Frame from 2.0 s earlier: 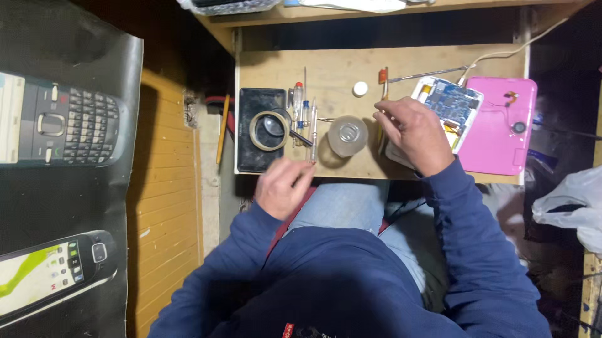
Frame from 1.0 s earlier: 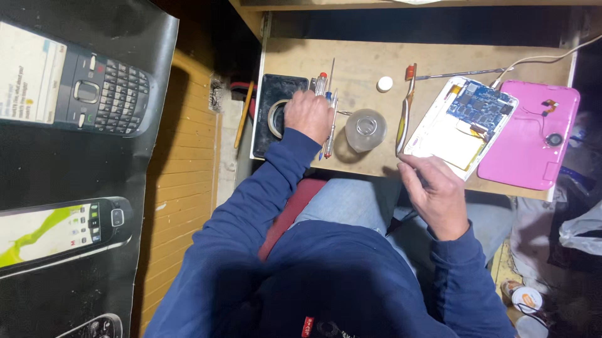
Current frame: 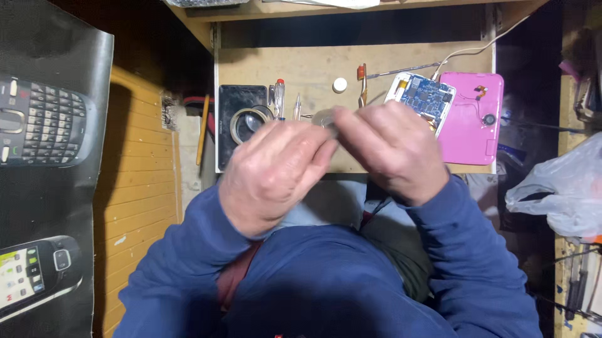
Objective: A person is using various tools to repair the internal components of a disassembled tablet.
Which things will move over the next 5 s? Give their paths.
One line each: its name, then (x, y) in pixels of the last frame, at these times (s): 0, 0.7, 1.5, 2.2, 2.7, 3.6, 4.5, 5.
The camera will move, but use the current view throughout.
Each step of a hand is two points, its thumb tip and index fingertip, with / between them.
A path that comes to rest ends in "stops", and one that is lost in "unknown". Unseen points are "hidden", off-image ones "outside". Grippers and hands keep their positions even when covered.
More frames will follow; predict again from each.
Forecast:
clear plastic bottle: (324, 118) (349, 118) (397, 116) (350, 125) (328, 113) (338, 112) (333, 127) (334, 125)
screwdriver with clear and blue handle: (337, 130) (426, 183) (452, 203) (467, 186) (466, 160) (465, 124) (455, 125) (457, 125)
left hand: (328, 143)/(324, 131) (344, 142)/(355, 101) (385, 127)/(411, 111) (356, 149)/(347, 100) (337, 138)/(317, 90) (345, 145)/(324, 94) (340, 151)/(316, 106) (340, 150)/(317, 107)
right hand: (348, 129)/(338, 111) (430, 200)/(440, 180) (452, 221)/(461, 201) (474, 193)/(481, 183) (466, 166)/(474, 161) (471, 134)/(477, 127) (462, 130)/(466, 127) (463, 130)/(467, 128)

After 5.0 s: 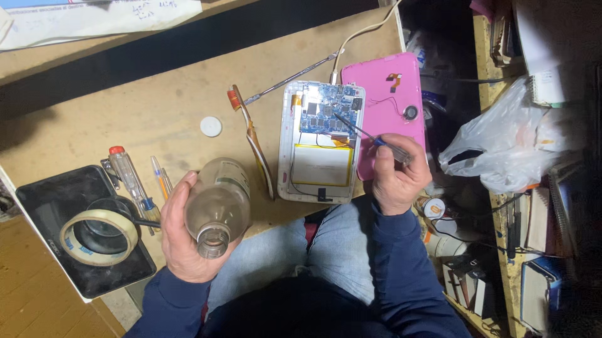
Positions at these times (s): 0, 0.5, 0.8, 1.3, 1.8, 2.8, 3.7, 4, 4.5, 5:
clear plastic bottle: (218, 204) (219, 204) (219, 203) (219, 202) (221, 203) (220, 199) (228, 199) (210, 199) (164, 205) (135, 202)
screwdriver with clear and blue handle: (375, 141) (376, 140) (377, 141) (376, 139) (377, 138) (387, 139) (393, 250) (385, 297) (304, 326) (254, 334)
left hand: (243, 221)/(181, 189) (245, 220)/(182, 188) (244, 220)/(183, 187) (244, 220)/(184, 187) (242, 220)/(185, 186) (242, 212)/(189, 179) (247, 219)/(191, 185) (233, 225)/(168, 188) (198, 228)/(125, 200) (168, 227)/(97, 205)
right hand: (383, 147)/(387, 140) (385, 146)/(387, 139) (388, 148)/(390, 140) (386, 147)/(388, 139) (387, 143)/(389, 137) (398, 144)/(400, 140) (417, 268)/(417, 244) (400, 313)/(405, 287) (296, 331)/(297, 323) (253, 335)/outside

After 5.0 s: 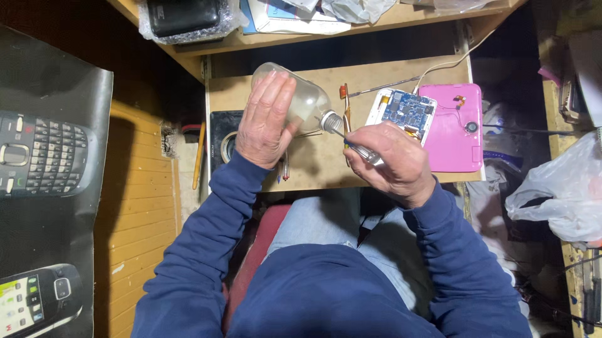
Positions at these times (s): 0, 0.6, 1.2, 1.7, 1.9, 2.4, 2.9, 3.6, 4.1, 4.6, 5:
clear plastic bottle: (299, 98) (301, 98) (298, 88) stops
screwdriver with clear and blue handle: (351, 143) (355, 139) (453, 155) (469, 134) (466, 125) (445, 124) (440, 125) stops
left hand: (307, 117)/(294, 82) (308, 115)/(297, 81) (312, 105)/(286, 73) (308, 122)/(275, 93) (360, 159)/(354, 143) (394, 159)/(381, 114) (394, 156)/(380, 116) stops
right hand: (348, 150)/(348, 138) (351, 147)/(353, 133) (463, 156)/(463, 153) (481, 137)/(481, 135) (477, 127)/(475, 126) (453, 126)/(454, 126) (446, 127)/(447, 129) (445, 127)/(446, 131) (449, 127)/(449, 131) stops

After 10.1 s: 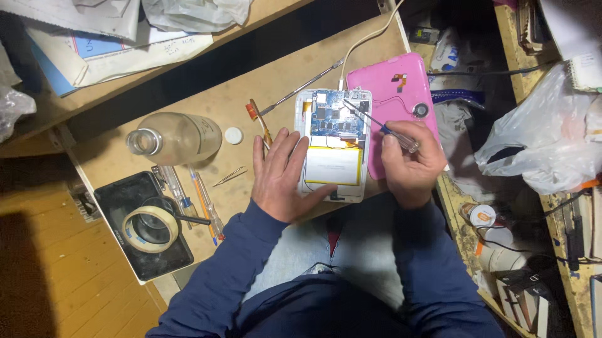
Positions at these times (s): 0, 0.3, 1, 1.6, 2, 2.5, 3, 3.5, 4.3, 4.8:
screwdriver with clear and blue handle: (383, 127) (359, 171) (261, 216) (250, 223) (247, 189) stops
orange and yellow toothbrush: (265, 133) (265, 133) (265, 133) (265, 133) (265, 133) (271, 144) (359, 136) (349, 130) (347, 127) (341, 135)
left hand: (335, 183)/(307, 137) (325, 184)/(307, 158) (246, 219)/(254, 227) (220, 242)/(225, 247) (228, 235)/(222, 226) (253, 233)/(246, 221) (321, 187)/(299, 149) (334, 192)/(309, 135) stops
right hand: (390, 133)/(392, 127) (359, 180)/(362, 173) (271, 247)/(268, 236) (245, 249)/(238, 237) (243, 218)/(247, 208) (265, 172)/(283, 169) (357, 158)/(362, 142) (353, 157)/(352, 133) (353, 154)/(349, 133) (353, 161)/(349, 139)

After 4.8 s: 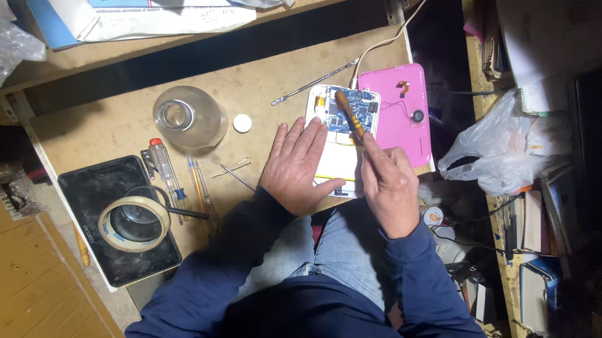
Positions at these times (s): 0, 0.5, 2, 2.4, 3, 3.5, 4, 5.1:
orange and yellow toothbrush: (359, 131) (363, 128) (364, 121) (322, 148) (279, 167) (292, 176) stops
thin metal spudger: (314, 82) (314, 82) (314, 82) (314, 82) (314, 82) (314, 82) (315, 82) (404, 175)
left hand: (347, 184)/(325, 128) (346, 184)/(325, 129) (344, 185)/(325, 127) (323, 192)/(307, 163) (258, 238)/(249, 230) (251, 193)/(252, 186) (299, 121)/(300, 116) (381, 185)/(385, 176)
right hand: (369, 157)/(368, 135) (375, 153)/(370, 133) (378, 149)/(369, 129) (338, 174)/(331, 156) (289, 203)/(279, 184) (305, 223)/(304, 208) (337, 209)/(334, 198) (401, 147)/(403, 135)

